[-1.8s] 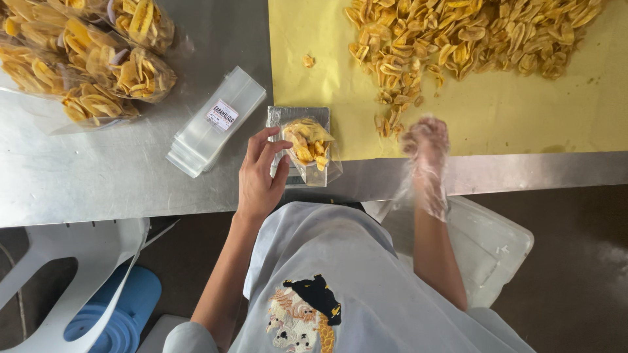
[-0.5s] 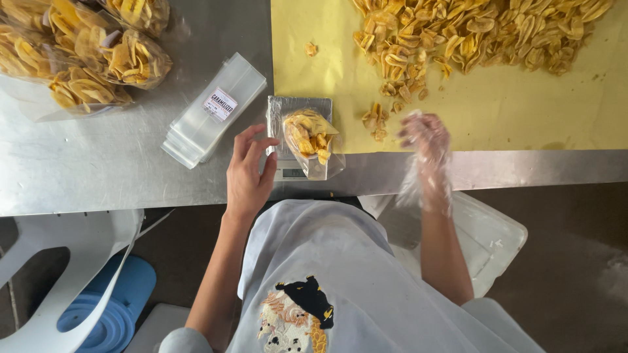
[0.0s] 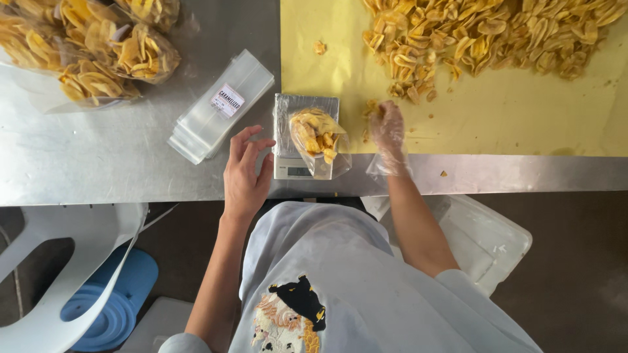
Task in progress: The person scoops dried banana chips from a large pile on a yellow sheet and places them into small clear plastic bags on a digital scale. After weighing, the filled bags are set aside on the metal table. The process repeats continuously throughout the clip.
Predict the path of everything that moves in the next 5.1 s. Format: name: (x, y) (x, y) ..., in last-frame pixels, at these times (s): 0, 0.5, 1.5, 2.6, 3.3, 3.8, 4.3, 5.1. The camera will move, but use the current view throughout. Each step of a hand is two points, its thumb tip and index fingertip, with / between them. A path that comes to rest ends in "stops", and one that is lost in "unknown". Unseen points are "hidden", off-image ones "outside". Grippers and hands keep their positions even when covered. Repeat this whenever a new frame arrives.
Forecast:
clear plastic bag of banana chips: (315, 134) (315, 134) (315, 134) (312, 142) outside outside stops
small pinch of banana chips: (374, 111) (346, 157) (334, 156) hidden hidden hidden hidden hidden
left hand: (269, 156)/(270, 145) (281, 152)/(283, 140) (285, 151)/(287, 140) (300, 170)/(300, 132) outside (192, 51)/(189, 48) (265, 114)/(255, 100) (262, 110)/(252, 92)
right hand: (374, 110)/(378, 104) (347, 166)/(354, 156) (350, 166)/(345, 153) (406, 119)/(412, 113) (370, 119)/(369, 117) (375, 150)/(378, 145) (369, 149)/(370, 145) (363, 164)/(361, 161)

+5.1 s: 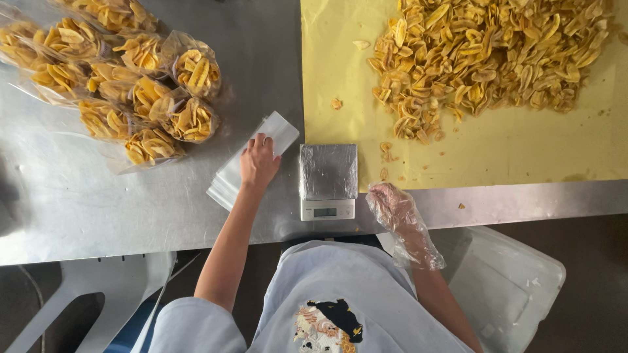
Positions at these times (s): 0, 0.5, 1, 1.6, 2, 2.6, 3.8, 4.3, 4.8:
clear labelled plastic bag for chips: (254, 160) (256, 161) (255, 160) (249, 165) (263, 157) (371, 116) (361, 110) (436, 55) (475, 47)
handful of banana chips: hidden hidden hidden hidden hidden hidden hidden (430, 93) (486, 92)
left hand: (280, 159)/(271, 145) (271, 151)/(273, 148) (273, 141)/(265, 129) (273, 148)/(281, 143) (298, 147)/(293, 147) (375, 168)/(370, 164) (314, 134)/(325, 100) (379, 98)/(391, 58) (421, 96)/(426, 55)
right hand: (373, 197)/(371, 195) (370, 202)/(371, 197) (374, 204)/(371, 202) (357, 199)/(356, 190) (313, 146)/(304, 140) (369, 118)/(356, 118) (418, 138)/(399, 130) (456, 102)/(436, 72) (527, 106)/(500, 79)

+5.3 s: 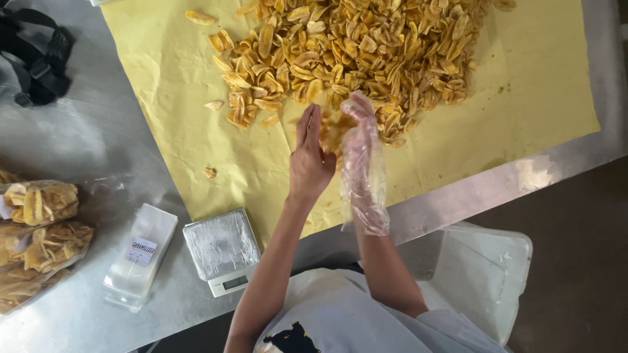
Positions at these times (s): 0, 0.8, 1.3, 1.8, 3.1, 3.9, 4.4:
clear labelled plastic bag for chips: (330, 135) (309, 145) (316, 141) (300, 166) (231, 236) (235, 238) (246, 236)
handful of banana chips: hidden (356, 91) (358, 124) hidden hidden hidden hidden
left hand: (322, 152)/(313, 105) (296, 156)/(291, 117) (311, 156)/(309, 115) (284, 180)/(280, 141) (209, 259)/(205, 241) (219, 253)/(210, 236) (241, 272)/(234, 247)
right hand: (374, 133)/(362, 102) (379, 90)/(357, 76) (392, 123)/(364, 107) (392, 156)/(392, 140) (352, 155)/(352, 143) (237, 236)/(235, 223) (267, 242)/(263, 236)

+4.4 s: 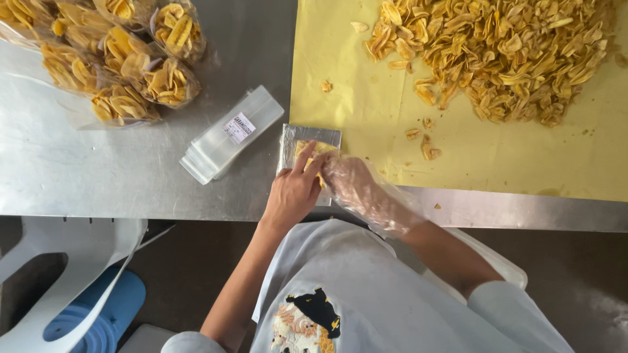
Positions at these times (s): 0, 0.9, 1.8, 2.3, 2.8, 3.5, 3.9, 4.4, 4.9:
clear labelled plastic bag for chips: (314, 162) (326, 156) (35, 130) (35, 75) stops
left hand: (317, 183)/(324, 155) (310, 145)/(310, 134) (15, 152)/outside (79, 85)/(47, 71) (273, 129)/(264, 115) (256, 115)/(260, 106) (271, 108)/(261, 90) (270, 108)/(269, 99) (270, 111)/(268, 92)
right hand: (329, 176)/(326, 170) (413, 145)/(416, 154) (380, 150)/(382, 146) (378, 162)/(379, 157) (372, 169)/(374, 162) (372, 171)/(375, 163) (372, 177)/(376, 169) (366, 176)/(369, 168) (362, 175)/(365, 166)

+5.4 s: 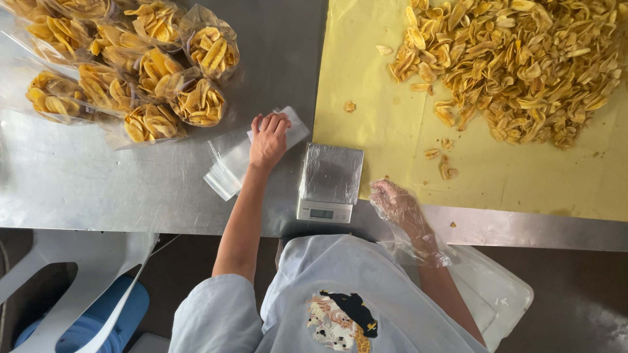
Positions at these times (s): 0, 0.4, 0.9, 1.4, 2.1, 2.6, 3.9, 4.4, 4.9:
clear labelled plastic bag for chips: (258, 151) (259, 148) (323, 133) (380, 121) (380, 145) (486, 115) (510, 122) (483, 112) (478, 111)
handful of banana chips: hidden hidden hidden hidden hidden hidden hidden (474, 113) (542, 103)
left hand: (282, 131)/(288, 125) (289, 138)/(290, 134) (337, 136)/(331, 131) (390, 163)/(390, 156) (431, 169)/(439, 165) (445, 123)/(454, 111) (482, 125)/(501, 86) (450, 126)/(464, 95) (454, 126)/(468, 86)
right hand: (373, 195)/(374, 186) (370, 195)/(373, 184) (342, 124)/(335, 123) (381, 133)/(383, 119) (417, 148)/(403, 134) (570, 190)/(551, 179) (528, 156)/(525, 127) (497, 113)/(472, 100) (579, 117)/(571, 88)

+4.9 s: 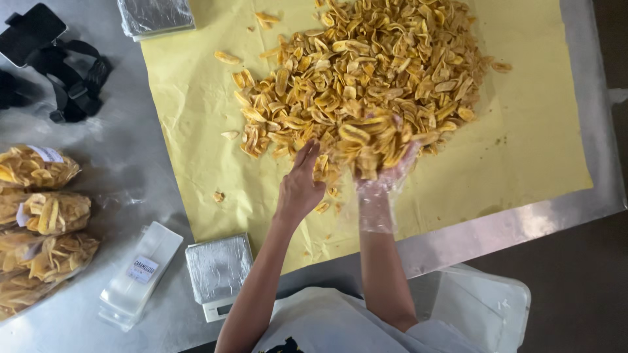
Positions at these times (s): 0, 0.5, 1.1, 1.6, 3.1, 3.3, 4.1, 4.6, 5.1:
clear labelled plastic bag for chips: (324, 169) (325, 193) (248, 287) (228, 282) (233, 283) stops
handful of banana chips: (375, 141) (333, 187) hidden hidden hidden hidden hidden hidden hidden
left hand: (316, 185)/(313, 144) (307, 206)/(306, 165) (232, 301)/(242, 269) (221, 304)/(215, 274) (207, 305)/(206, 289) (208, 306)/(208, 289) (212, 296)/(213, 282) (197, 305)/(196, 290) (198, 312)/(197, 297)
right hand: (411, 143)/(392, 119) (369, 201)/(376, 179) (371, 167)/(380, 156) (317, 180)/(316, 158) (378, 190)/(394, 185) (342, 192)/(358, 178) (271, 281)/(264, 256) (316, 219)/(321, 203) (331, 214)/(330, 212)

